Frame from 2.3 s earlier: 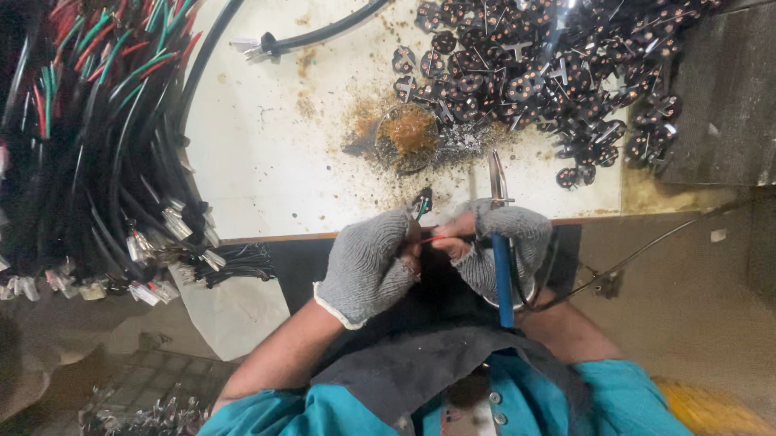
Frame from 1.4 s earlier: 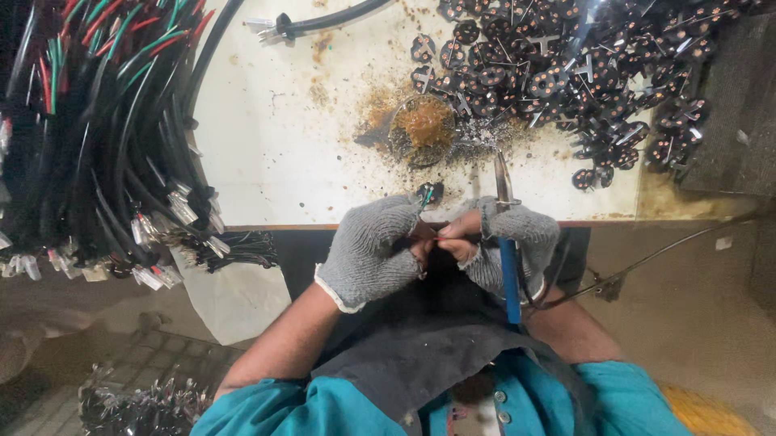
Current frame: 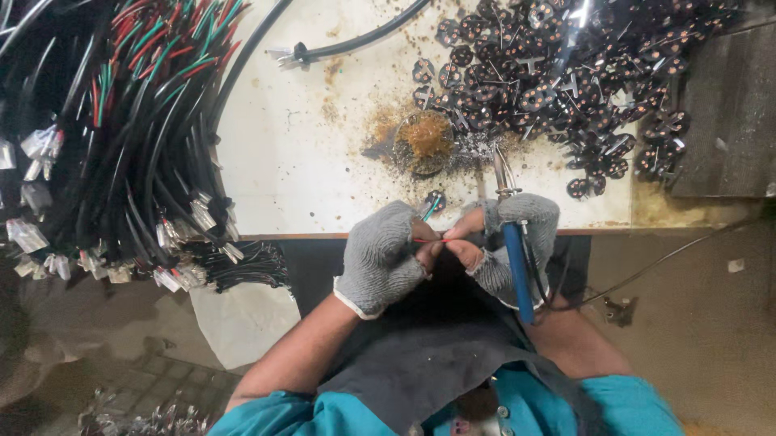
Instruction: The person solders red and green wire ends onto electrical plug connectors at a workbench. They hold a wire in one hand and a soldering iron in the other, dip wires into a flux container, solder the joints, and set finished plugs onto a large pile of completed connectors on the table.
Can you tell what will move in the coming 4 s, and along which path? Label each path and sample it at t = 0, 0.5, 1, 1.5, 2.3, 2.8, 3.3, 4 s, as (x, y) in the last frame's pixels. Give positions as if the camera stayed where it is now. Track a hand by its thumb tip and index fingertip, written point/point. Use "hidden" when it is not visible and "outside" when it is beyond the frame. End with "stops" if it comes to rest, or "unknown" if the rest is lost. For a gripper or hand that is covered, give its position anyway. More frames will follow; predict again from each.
blue-handled soldering iron: (513, 233) (529, 246) (509, 245) (504, 228) (471, 237) (475, 232) (472, 234) (485, 282)
black cable with red and green wires: (422, 240) (358, 192) (353, 143) (345, 142) (419, 230) (421, 216) stops
round black plug connector: (434, 201) (360, 147) (365, 104) (350, 95) (429, 217) (431, 206) stops
left hand: (437, 247)/(429, 246) (389, 179)/(367, 190) (382, 143)/(369, 140) (366, 137)/(352, 144) (418, 237)/(410, 228) (418, 226)/(413, 218) (419, 217)/(414, 212) (424, 221)/(418, 218)
right hand: (447, 240)/(456, 235) (468, 222)/(479, 224) (458, 218)/(463, 213) (452, 210)/(481, 211) (448, 210)/(444, 207) (440, 224)/(449, 214) (428, 223)/(444, 212) (460, 280)/(461, 257)

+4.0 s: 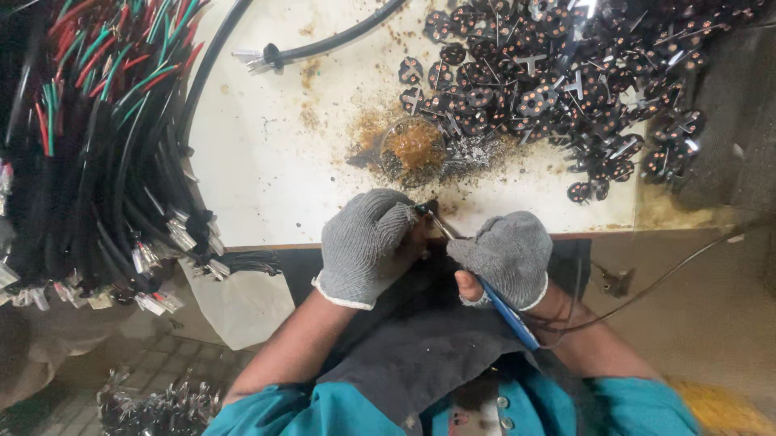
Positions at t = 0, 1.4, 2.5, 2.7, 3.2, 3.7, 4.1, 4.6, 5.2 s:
blue-handled soldering iron: (481, 279) (476, 283) (485, 269) (520, 251) (567, 151) (557, 211) (495, 229) (468, 238) (514, 227)
round black plug connector: hidden hidden hidden hidden hidden (491, 177) (456, 210) (454, 195) (458, 190)
right hand: (455, 277)/(457, 253) (468, 283)/(473, 273) (457, 255)/(466, 242) (476, 259)/(478, 235) (519, 130)/(563, 110) (498, 195)/(521, 185) (462, 206)/(467, 201) (448, 230)/(437, 219) (461, 203)/(472, 202)

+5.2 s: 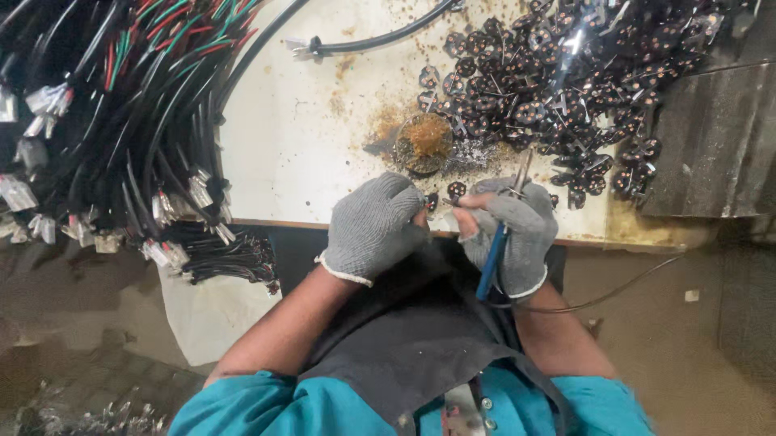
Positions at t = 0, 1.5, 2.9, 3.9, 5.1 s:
blue-handled soldering iron: (503, 226) (489, 224) (476, 249) (488, 261) (485, 237)
round black plug connector: (456, 190) (455, 192) (435, 213) hidden (448, 214)
left hand: (421, 209)/(414, 208) (459, 245)/(477, 224) (427, 244)/(431, 222) (429, 235)/(429, 208) (424, 235)/(411, 210)
right hand: (458, 203)/(468, 201) (446, 210)/(465, 200) (452, 229)/(447, 217) (448, 238)/(437, 232) (442, 220)/(458, 208)

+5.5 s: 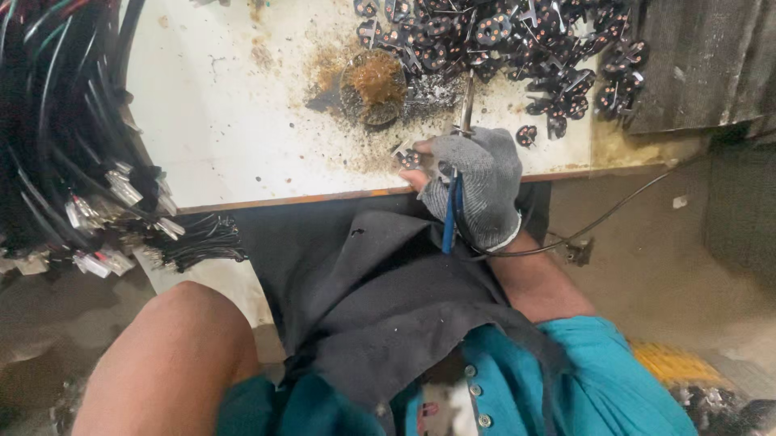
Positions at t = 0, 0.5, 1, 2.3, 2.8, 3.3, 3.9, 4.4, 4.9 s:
blue-handled soldering iron: (458, 172) (448, 173) (451, 170) (464, 167) (457, 170) (453, 175) (467, 172) (472, 184) (468, 168)
left hand: (363, 417)/(366, 380) outside/(390, 428) outside/(475, 435) unknown
right hand: (403, 174)/(422, 150) (401, 178)/(418, 149) (403, 172)/(421, 146) (412, 170)/(428, 148) (407, 165)/(427, 147) (404, 171)/(425, 151) (398, 175)/(427, 154) (447, 165)/(432, 159) (415, 173)/(426, 149)

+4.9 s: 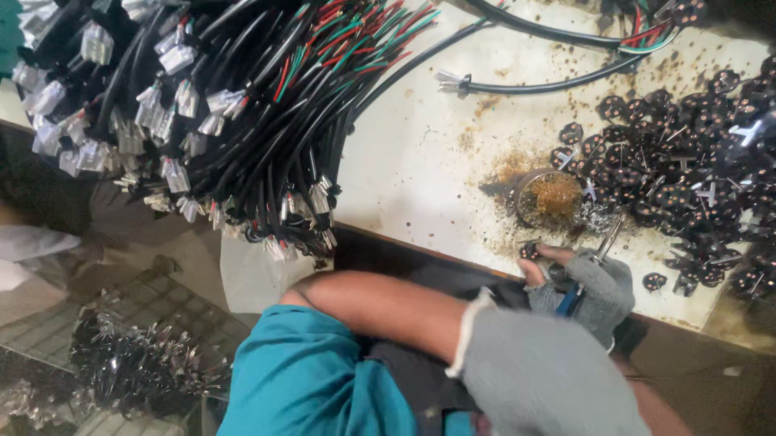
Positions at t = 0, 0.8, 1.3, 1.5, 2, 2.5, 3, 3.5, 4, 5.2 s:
blue-handled soldering iron: (580, 281) (562, 282) (565, 289) (597, 318) (559, 326) (592, 326) (581, 315) (585, 312) (586, 312) (593, 313)
black cable with red and green wires: hidden hidden (251, 234) (486, 285) (481, 309) (485, 311) (488, 307) (494, 295) (489, 295) (496, 283)
left hand: (590, 413)/(618, 384) (292, 153)/(275, 143) (372, 234)/(363, 220) (471, 294)/(470, 285) (476, 341)/(480, 304) (496, 323)/(490, 308) (481, 317)/(501, 298) (488, 311)/(512, 292) (505, 305)/(506, 300) (511, 292)/(506, 283)
right hand: (525, 263)/(546, 248) (515, 259)/(539, 252) (511, 264)/(559, 266) (521, 301)/(535, 280) (503, 312)/(509, 307) (519, 310)/(524, 308) (519, 303)/(519, 296) (528, 293)/(528, 290) (517, 309)/(530, 292) (534, 288)/(538, 294)

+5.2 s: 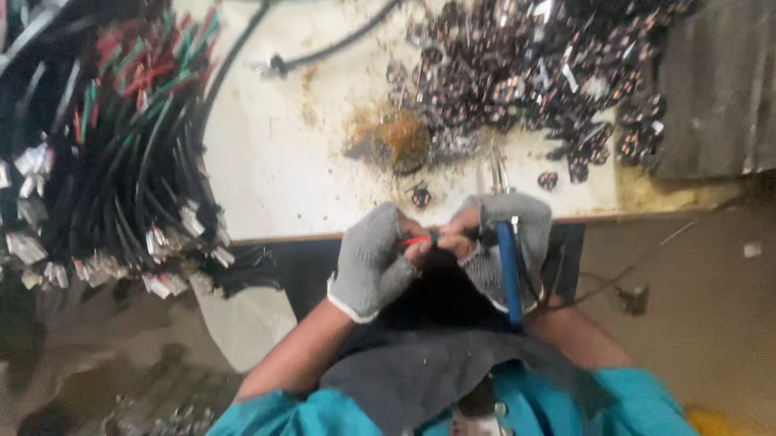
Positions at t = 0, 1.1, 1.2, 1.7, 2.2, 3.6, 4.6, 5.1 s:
blue-handled soldering iron: (506, 234) (497, 231) (497, 229) (498, 214) (500, 205) (475, 216) (468, 227) (482, 255)
black cable with red and green wires: (410, 241) (407, 242) (408, 243) (412, 225) (416, 229) (349, 167) (384, 227) (404, 223)
left hand: (430, 245)/(421, 239) (412, 253)/(419, 242) (414, 255)/(418, 246) (432, 231)/(422, 224) (430, 239)/(424, 229) (370, 173)/(354, 169) (392, 224)/(387, 213) (407, 240)/(398, 220)
right hand: (442, 231)/(452, 237) (435, 240)/(445, 231) (437, 238)/(447, 232) (446, 224)/(457, 214) (442, 233)/(454, 230) (428, 212)/(457, 195) (426, 213)/(441, 206) (453, 273)/(461, 226)

